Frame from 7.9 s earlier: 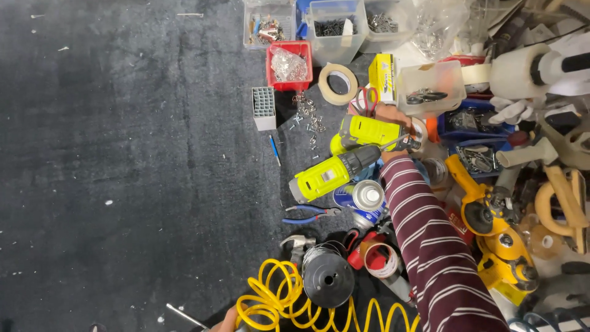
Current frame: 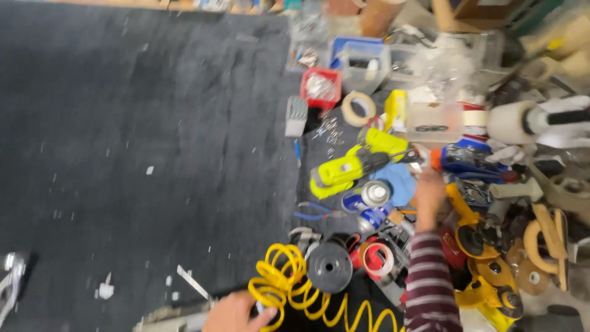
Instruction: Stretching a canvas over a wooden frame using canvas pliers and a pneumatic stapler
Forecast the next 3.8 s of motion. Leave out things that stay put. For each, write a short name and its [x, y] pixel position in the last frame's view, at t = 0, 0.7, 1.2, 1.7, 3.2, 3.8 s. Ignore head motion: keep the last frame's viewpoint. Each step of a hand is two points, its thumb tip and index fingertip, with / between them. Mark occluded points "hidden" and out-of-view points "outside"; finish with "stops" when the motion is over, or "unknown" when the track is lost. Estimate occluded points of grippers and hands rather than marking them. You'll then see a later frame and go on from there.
pneumatic stapler: [175, 322] outside outside outside [138, 285] [115, 296]
chrome canvas pliers: [11, 281] [11, 281] [11, 281] [11, 281] [11, 281] [51, 263]
left hand: [278, 307]/[258, 311] outside outside outside [22, 314]/outside [68, 286]/[43, 267]
right hand: [422, 175]/[423, 168] [174, 324]/[169, 319] outside outside [170, 296]/[162, 297] outside

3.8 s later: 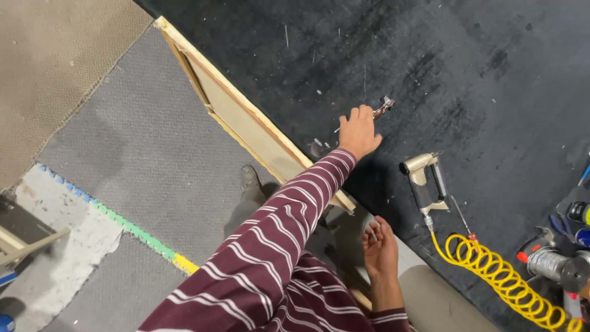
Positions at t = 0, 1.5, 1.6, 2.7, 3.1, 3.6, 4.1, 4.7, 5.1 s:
chrome canvas pliers: [373, 113] [253, 182] [253, 182] [289, 177] [294, 180] [265, 165] [267, 160] [276, 152] [277, 147]
canvas on wooden frame: [247, 122] [251, 117] [251, 117] [249, 114] [248, 116] [247, 114] [246, 116] [245, 110] [244, 106]
left hand: [374, 140]/[369, 111] [247, 218]/[257, 200] [245, 220]/[256, 201] [282, 203]/[283, 195] [293, 202]/[288, 194] [265, 187]/[262, 176] [268, 178]/[266, 175] [279, 161]/[273, 165] [283, 150]/[277, 155]
right hand: [386, 222]/[379, 217] [305, 171]/[312, 164] [303, 166]/[311, 160] [321, 171]/[320, 173] [321, 173]/[322, 175] [300, 157]/[306, 151] [299, 151]/[301, 151] stops

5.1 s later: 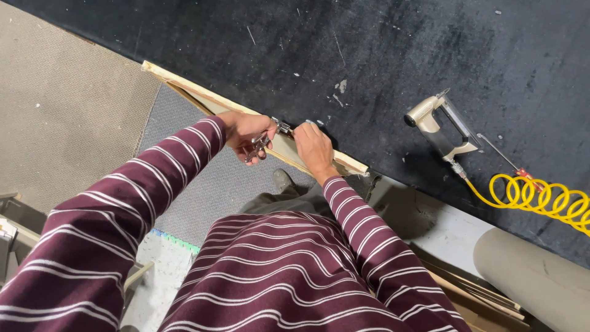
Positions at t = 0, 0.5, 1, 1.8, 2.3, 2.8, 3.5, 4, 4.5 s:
pneumatic stapler: [442, 126] [442, 126] [442, 126] [442, 126] [440, 119] [317, 103] [306, 104] [299, 99] [296, 100]
chrome canvas pliers: [265, 138] [264, 141] [265, 146] [268, 147] [270, 146] [269, 149] [271, 151] stops
yellow coiled air hose: [538, 197] [538, 197] [538, 197] [538, 197] [538, 197] [431, 56] [387, 40] [387, 38] [393, 41]
left hand: [271, 140]/[269, 146] [262, 157]/[263, 158] [264, 162]/[266, 163] [270, 163]/[271, 167] [269, 164]/[270, 170] [267, 167]/[268, 172] [270, 170]/[271, 174] stops
right hand: [295, 133]/[299, 135] [290, 134]/[297, 137] [292, 133]/[297, 137] [378, 123]/[383, 102] [427, 139]/[439, 113] [324, 106]/[320, 104] [309, 104]/[311, 103] [303, 99]/[306, 97] [299, 96]/[304, 94]

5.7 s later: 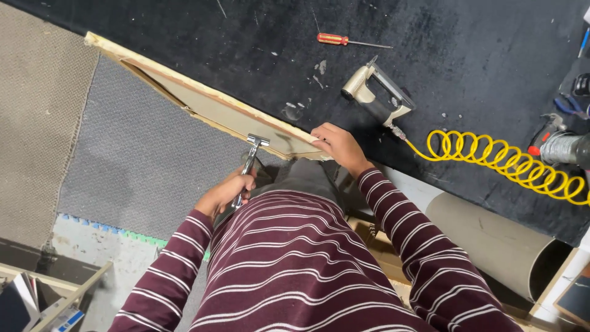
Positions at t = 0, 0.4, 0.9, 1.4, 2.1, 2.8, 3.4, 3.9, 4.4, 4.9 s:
chrome canvas pliers: [248, 166] [250, 173] [270, 176] [298, 173] [317, 167] [316, 160] [311, 162] [319, 160] [296, 177] [280, 190]
canvas on wooden frame: [217, 109] [216, 113] [214, 112] [231, 117] [255, 118] [257, 107] [254, 108] [259, 111] [255, 110] [251, 126]
left hand: [253, 188]/[258, 178] [253, 196]/[260, 185] [271, 199]/[277, 189] [304, 195]/[307, 185] [325, 179]/[321, 181] [321, 171]/[319, 172] [316, 184]/[315, 182] [325, 171]/[327, 169] [305, 187]/[306, 181] [292, 203]/[293, 187]
right hand: [313, 145]/[311, 137] [319, 145]/[323, 145] [321, 140]/[323, 140] [340, 150]/[342, 152] [341, 148]/[344, 152] [340, 147]/[344, 152] [342, 145]/[344, 149] [344, 145]/[348, 146] [328, 145]/[329, 138] [320, 133]/[322, 138]

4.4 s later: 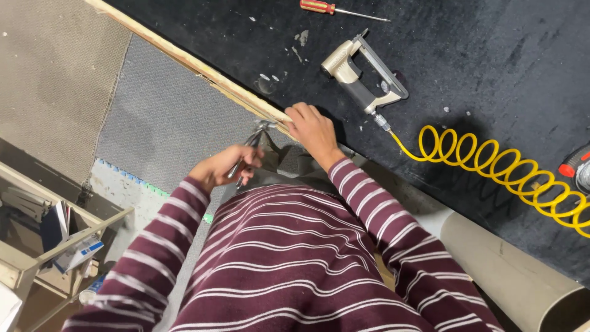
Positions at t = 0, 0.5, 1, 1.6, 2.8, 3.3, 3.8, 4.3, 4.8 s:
chrome canvas pliers: [249, 150] [233, 161] [240, 95] [245, 86] [250, 83] [242, 101] [252, 142] [250, 125] [249, 124]
canvas on wooden frame: [207, 74] [210, 91] [208, 109] [212, 109] [213, 112] [203, 106] [213, 95] [212, 86] [210, 81]
left hand: [254, 162]/[262, 157] [241, 176]/[251, 161] [258, 111]/[253, 97] [261, 107]/[260, 92] [267, 102]/[266, 92] [254, 122]/[256, 107] [259, 162]/[263, 152] [254, 141]/[257, 139] [255, 137]/[257, 138]
right hand: [290, 123]/[290, 115] [283, 109]/[284, 114] [282, 108]/[283, 109] [282, 109]/[286, 107] [274, 113]/[283, 110] [276, 117]/[277, 116] [281, 120]/[284, 121] stops

